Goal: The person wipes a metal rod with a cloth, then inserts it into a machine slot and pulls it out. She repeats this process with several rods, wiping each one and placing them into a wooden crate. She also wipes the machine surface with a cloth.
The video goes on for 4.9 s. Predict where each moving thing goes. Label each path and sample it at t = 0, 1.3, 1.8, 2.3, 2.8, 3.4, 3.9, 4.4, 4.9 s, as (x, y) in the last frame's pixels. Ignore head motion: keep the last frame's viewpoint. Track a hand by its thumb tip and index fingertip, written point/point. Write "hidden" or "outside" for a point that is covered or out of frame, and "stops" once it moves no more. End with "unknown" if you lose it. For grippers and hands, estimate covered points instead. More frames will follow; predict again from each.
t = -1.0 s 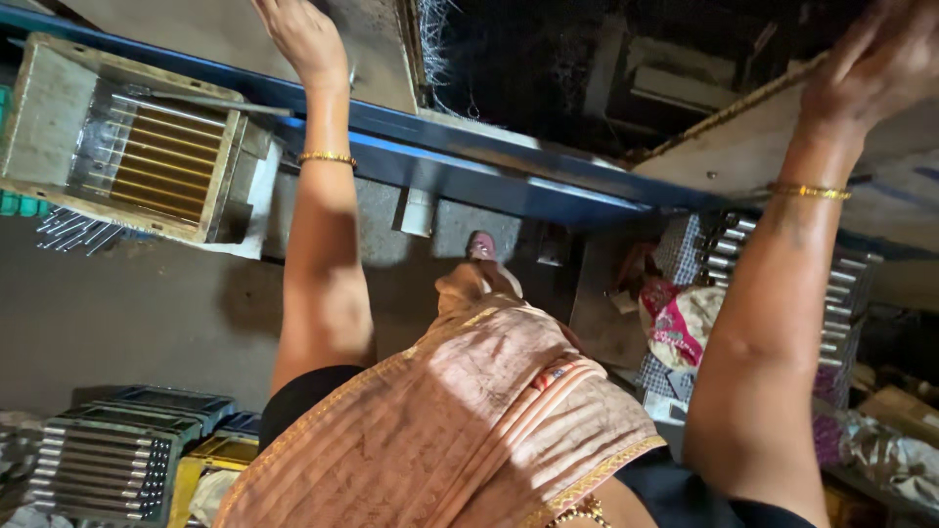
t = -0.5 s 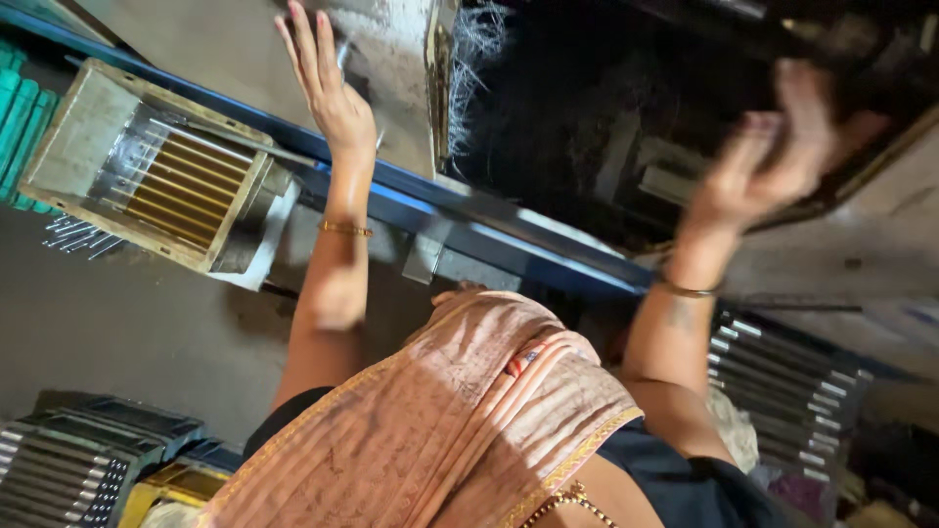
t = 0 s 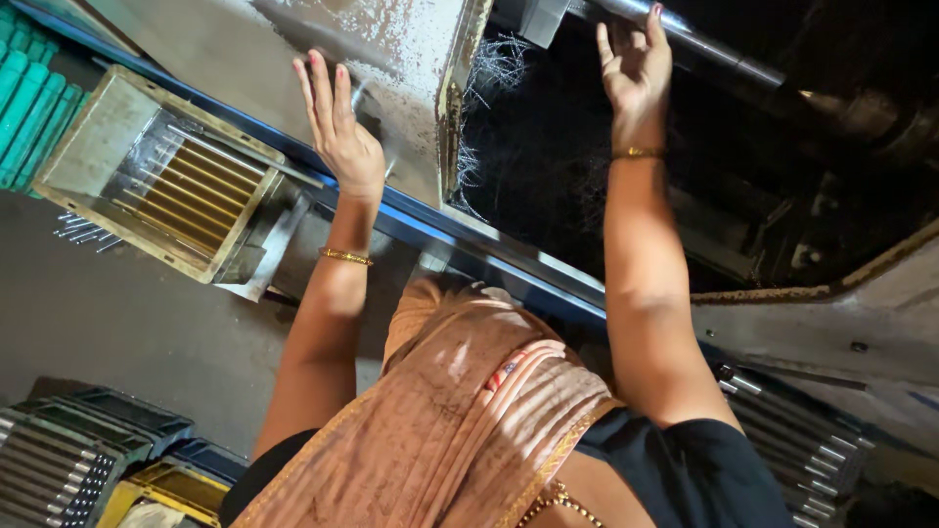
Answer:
shiny machined steel rod: (693, 40) (565, 289) (604, 478) outside outside outside stops
dark steel rod with bright end: hidden hidden hidden hidden hidden (794, 469) (794, 469) (787, 454) (715, 416)
left hand: (340, 106)/(341, 64) (359, 79)/(349, 38) unknown
right hand: outside (576, 289)/(554, 287) (593, 488)/(586, 487) outside outside (695, 493)/(734, 491) (662, 463)/(676, 452) (676, 462)/(689, 451) (720, 408)/(698, 398)

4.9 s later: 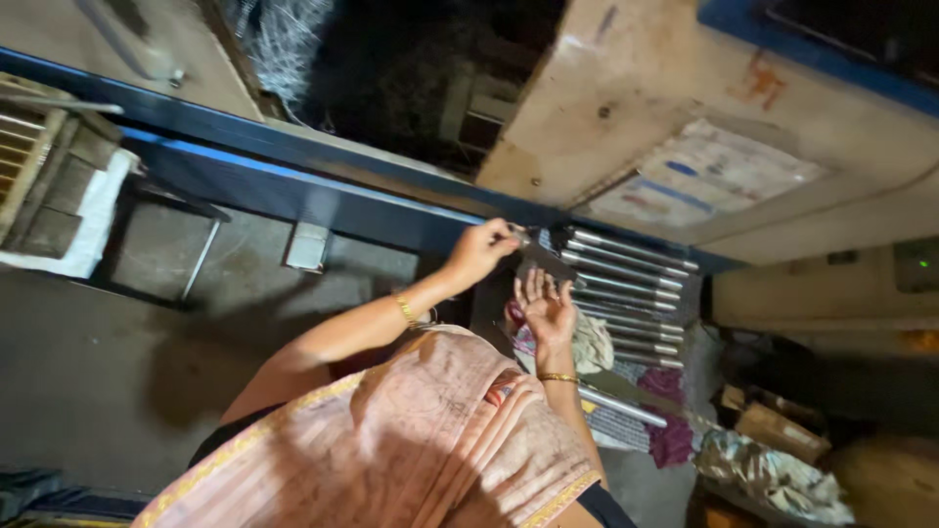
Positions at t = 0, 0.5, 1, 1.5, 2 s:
dark steel rod with bright end: (546, 258) (434, 185) (450, 25) outside outside
left hand: (518, 244)/(511, 243) (343, 167)/(342, 163) outside outside outside
right hand: (573, 275)/(554, 272) (449, 194)/(450, 170) (459, 40)/(480, 17) outside outside

